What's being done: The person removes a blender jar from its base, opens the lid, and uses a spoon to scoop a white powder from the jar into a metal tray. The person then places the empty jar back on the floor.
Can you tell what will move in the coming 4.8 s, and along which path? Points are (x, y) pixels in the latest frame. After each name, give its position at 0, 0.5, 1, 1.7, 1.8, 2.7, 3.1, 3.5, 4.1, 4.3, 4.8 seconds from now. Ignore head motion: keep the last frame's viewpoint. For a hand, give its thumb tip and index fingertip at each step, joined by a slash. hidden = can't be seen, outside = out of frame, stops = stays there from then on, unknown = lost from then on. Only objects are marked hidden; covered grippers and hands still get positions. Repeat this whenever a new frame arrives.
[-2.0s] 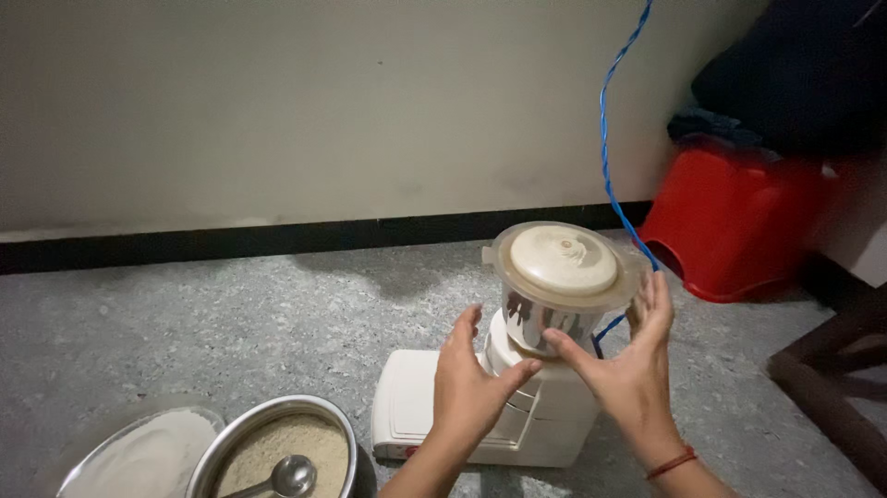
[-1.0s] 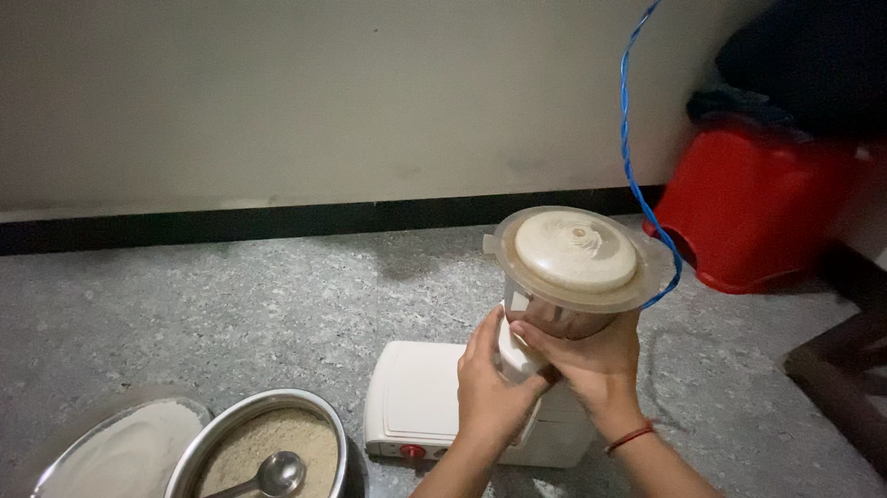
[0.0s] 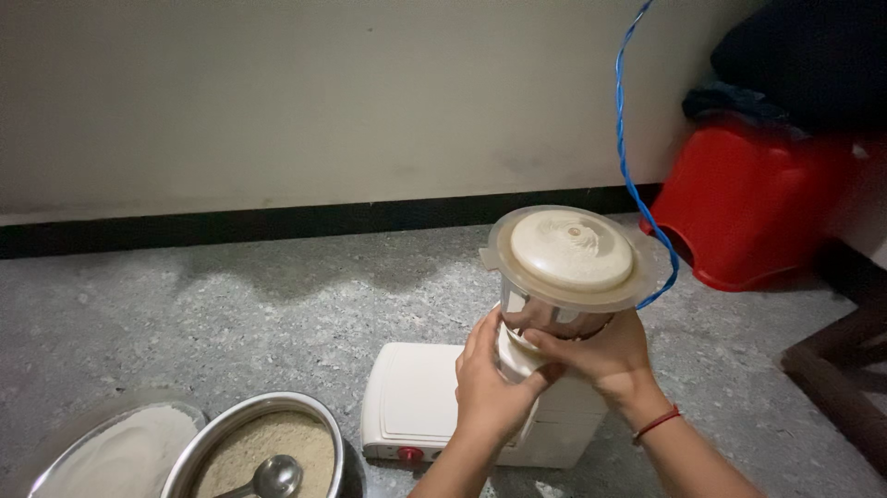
steel blender jar: (557, 314) (556, 313) (551, 312) (550, 302) (552, 301) (530, 297) (467, 318) (397, 350) (244, 418) (158, 462) outside
translucent domed jar lid: (571, 255) (571, 253) (565, 252) (562, 233) (565, 231) (536, 225) (469, 240) (397, 268) (226, 353) (134, 400) outside
left hand: (560, 377)/(494, 308) (558, 375)/(493, 308) (536, 370)/(487, 296) (535, 355)/(490, 266) (537, 356)/(495, 262) (534, 348)/(482, 281) (475, 370)/(429, 287) (396, 402)/(361, 313) (215, 483)/(206, 378) outside/(120, 418) outside
right hand: (526, 344)/(551, 293) (541, 344)/(560, 289) (537, 347)/(558, 309) (540, 331)/(549, 285) (537, 332)/(552, 283) (512, 334)/(525, 255) (452, 362)/(467, 268) (380, 392)/(398, 305) (221, 485)/(250, 394) outside/(171, 451) outside/(28, 482)

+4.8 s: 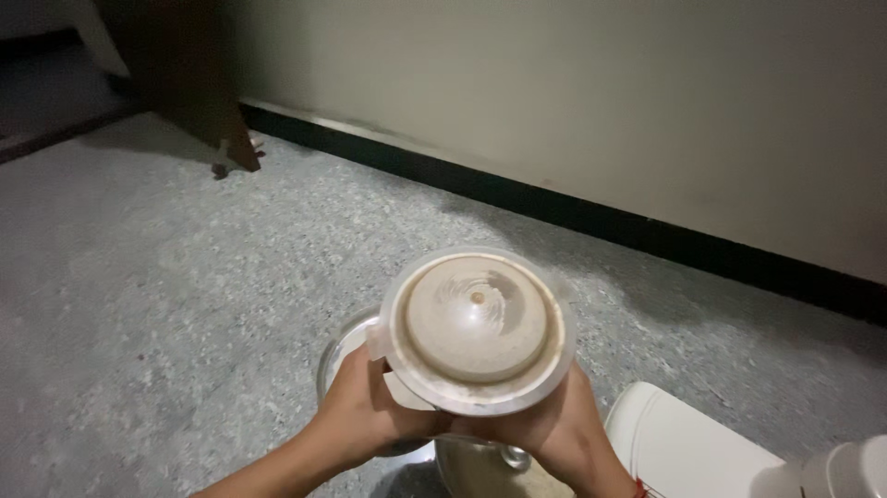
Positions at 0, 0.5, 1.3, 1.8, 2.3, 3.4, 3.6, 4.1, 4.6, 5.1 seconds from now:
steel blender jar: (474, 362) (361, 378) (297, 417) (280, 453) (292, 464) (321, 428) (325, 419) (342, 398) (349, 384) (350, 380)
translucent domed jar lid: (475, 325) (387, 355) (318, 407) (296, 452) (306, 460) (330, 424) (334, 412) (351, 387) (359, 370) (360, 366)
left hand: (455, 421)/(449, 340) (379, 443)/(368, 372) (305, 481)/(289, 403) outside/(274, 433) outside/(282, 440) (323, 475)/(306, 429) (324, 469)/(306, 427) (339, 450)/(322, 407) (347, 430)/(332, 389) (352, 426)/(332, 385)
right hand: (458, 423)/(486, 322) (385, 449)/(419, 332) (322, 458)/(352, 374) outside/(330, 413) (323, 486)/(338, 429) (388, 407)/(360, 410) (342, 465)/(368, 400) (358, 440)/(383, 378) (356, 432)/(385, 369) (357, 430)/(377, 353)

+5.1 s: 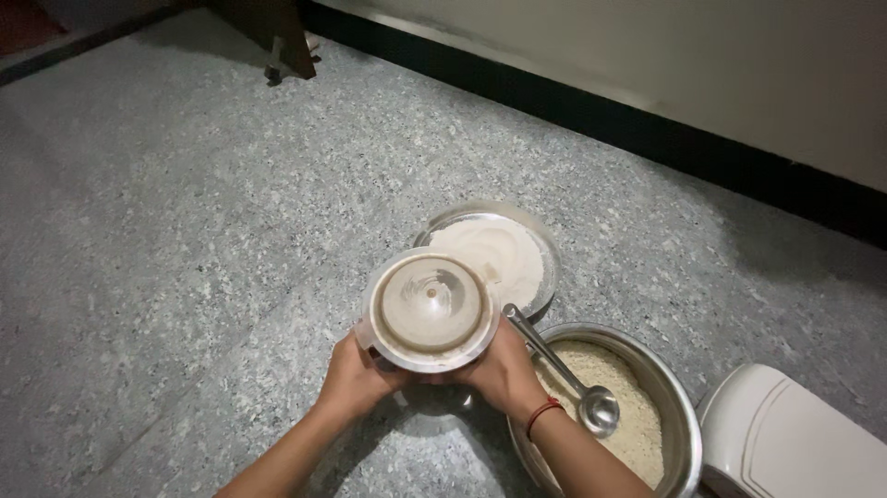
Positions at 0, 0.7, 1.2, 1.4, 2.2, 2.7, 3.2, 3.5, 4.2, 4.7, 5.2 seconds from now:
steel blender jar: (432, 335) (443, 330) (444, 330) (445, 330) (435, 311) stops
translucent domed jar lid: (431, 307) (441, 301) (445, 301) (445, 303) (442, 301) (440, 303) (448, 286) (462, 258) (487, 205) (494, 190) (489, 192)
left hand: (419, 370)/(398, 323) (428, 362)/(410, 323) (405, 365)/(373, 285) (386, 350)/(369, 294) (372, 345)/(381, 328) (374, 347)/(377, 336) (382, 319)/(376, 319) (394, 290)/(391, 285) (420, 219)/(422, 212) (438, 187)/(440, 177) (436, 187)/(438, 179)
right hand: (428, 380)/(452, 296) (447, 374)/(477, 285) (445, 377)/(481, 283) (448, 380)/(485, 288) (490, 363)/(512, 272) (519, 307)/(510, 258) (533, 281)/(515, 242) (559, 248)/(534, 222) (576, 199)/(552, 188) (576, 187)/(557, 184) (556, 190)/(542, 176)

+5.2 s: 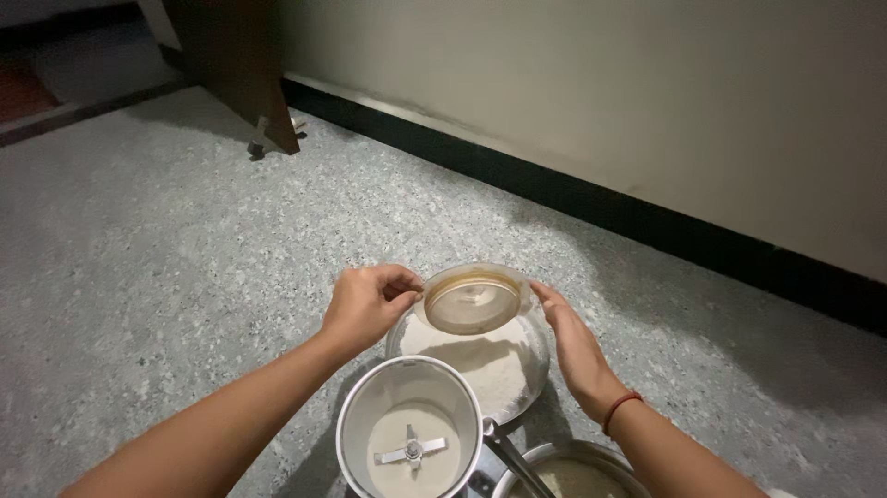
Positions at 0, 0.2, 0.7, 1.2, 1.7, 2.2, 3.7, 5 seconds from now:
translucent domed jar lid: (475, 300) (468, 303) (460, 300) (466, 309) (423, 287) (436, 278) (564, 373) outside
left hand: (416, 295)/(420, 286) (412, 300)/(415, 292) (417, 296)/(416, 285) (449, 312)/(460, 308) (483, 316)/(484, 310) (487, 326)/(487, 323) (538, 317)/(540, 301) outside
right hand: (550, 305)/(532, 284) (542, 305)/(539, 270) (538, 310)/(527, 277) (524, 328)/(539, 273) (504, 347)/(533, 295) (496, 364)/(500, 311) (619, 466)/(646, 357) outside

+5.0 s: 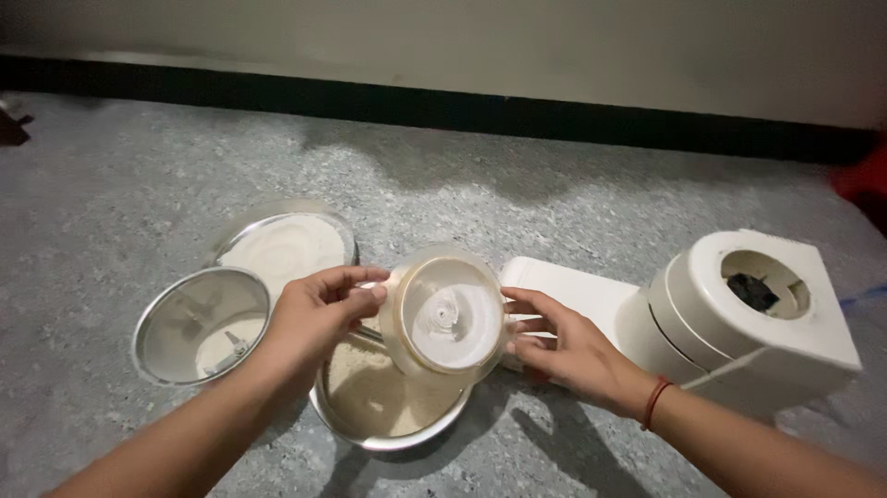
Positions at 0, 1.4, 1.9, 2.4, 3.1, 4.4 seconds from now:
translucent domed jar lid: (446, 317) (556, 449) (546, 455) (540, 457) (536, 464) (536, 464)
left hand: (376, 296)/(384, 283) (477, 464)/(481, 428) (468, 487)/(471, 445) (469, 484)/(470, 440) outside/(440, 484) (231, 311)/(236, 295)
right hand: (512, 348)/(504, 291) (625, 455)/(590, 391) (611, 465)/(585, 404) (609, 465)/(576, 404) (604, 450)/(574, 396) (408, 421)/(371, 371)

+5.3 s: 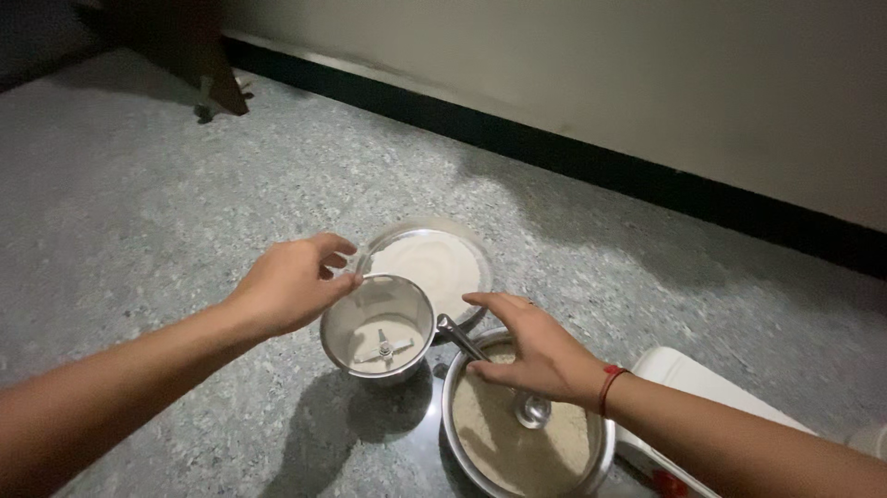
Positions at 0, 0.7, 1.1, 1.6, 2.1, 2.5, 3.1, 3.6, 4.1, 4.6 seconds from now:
steel blender jar: (378, 331) (378, 331) (379, 329) (380, 327) (372, 316) (381, 292) (417, 274) (441, 270) (451, 268) (459, 266)
left hand: (353, 280)/(343, 252) (340, 301)/(337, 298) (336, 310)/(343, 318) (329, 306)/(337, 326) (320, 304)/(335, 321) (323, 279)/(343, 293) (351, 267)/(366, 280) (373, 265)/(389, 275) (386, 269)/(409, 266) (396, 267)/(416, 271)
right hand: (475, 372)/(468, 299) (424, 360)/(420, 280) (422, 370)/(423, 285) (425, 373)/(429, 289) (424, 370)/(417, 276) (418, 377)/(415, 244) (435, 365)/(441, 220) (495, 222)/(447, 240) (503, 218)/(454, 234) (509, 219)/(469, 227)

